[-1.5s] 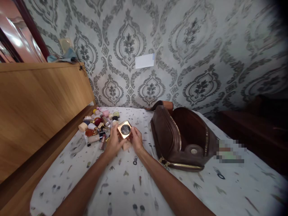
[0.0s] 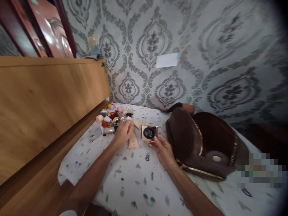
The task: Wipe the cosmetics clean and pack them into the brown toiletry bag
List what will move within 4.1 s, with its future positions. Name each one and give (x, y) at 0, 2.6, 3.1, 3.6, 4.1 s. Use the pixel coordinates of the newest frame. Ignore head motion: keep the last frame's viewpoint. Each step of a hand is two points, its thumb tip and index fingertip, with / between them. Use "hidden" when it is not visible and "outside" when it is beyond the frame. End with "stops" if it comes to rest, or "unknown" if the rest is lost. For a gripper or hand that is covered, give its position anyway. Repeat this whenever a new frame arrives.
square gold compact: (149, 133) (145, 133) (147, 139) (153, 139) (153, 148)
left hand: (129, 126)/(132, 123) (140, 124)/(141, 130) (143, 127)/(144, 135) unknown
right hand: (154, 138)/(154, 135) (152, 139)/(151, 131) (155, 144)/(154, 135) (159, 138)/(161, 144) (153, 142)/(158, 145)

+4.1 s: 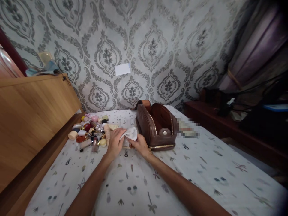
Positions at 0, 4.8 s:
white wipe: (130, 133) (126, 141)
left hand: (123, 135)/(128, 131) (127, 135)/(124, 140)

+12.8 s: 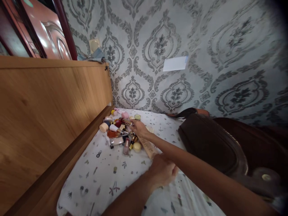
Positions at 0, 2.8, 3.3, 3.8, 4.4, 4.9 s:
white wipe: hidden hidden (159, 155) (161, 156) (170, 160) (172, 162)
round pink powder jar: hidden (171, 142) (180, 155) (176, 156) (183, 155) (179, 156)
left hand: (177, 166)/(176, 167) (175, 155)/(173, 150) (163, 148)/(159, 142) (165, 150)/(163, 144) (175, 158)/(173, 152) (175, 158)/(171, 148)
right hand: (131, 127)/(129, 121) (183, 138)/(166, 135) (178, 163)/(176, 143) (170, 163)/(179, 148) (176, 159)/(182, 145) (183, 158)/(174, 148)

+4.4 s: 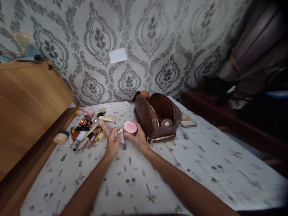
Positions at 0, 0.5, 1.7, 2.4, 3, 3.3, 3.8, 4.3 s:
white wipe: (120, 135) (120, 136) (122, 146) (120, 144) (117, 132) (117, 129) (120, 129) (124, 133)
round pink powder jar: (130, 128) (126, 130) (126, 129) (126, 129) (126, 133) (124, 134) (125, 136) (126, 136)
right hand: (124, 133)/(131, 122) (127, 130)/(125, 126) (124, 136)/(129, 120) (123, 136)/(128, 123) (122, 139)/(126, 126) (122, 141)/(125, 128) (121, 143)/(125, 128) (121, 140)/(127, 130)

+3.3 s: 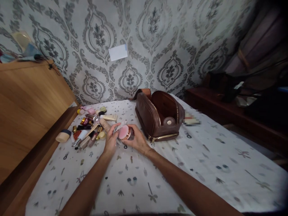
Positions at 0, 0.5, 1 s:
white wipe: (118, 128) (121, 128) (125, 132)

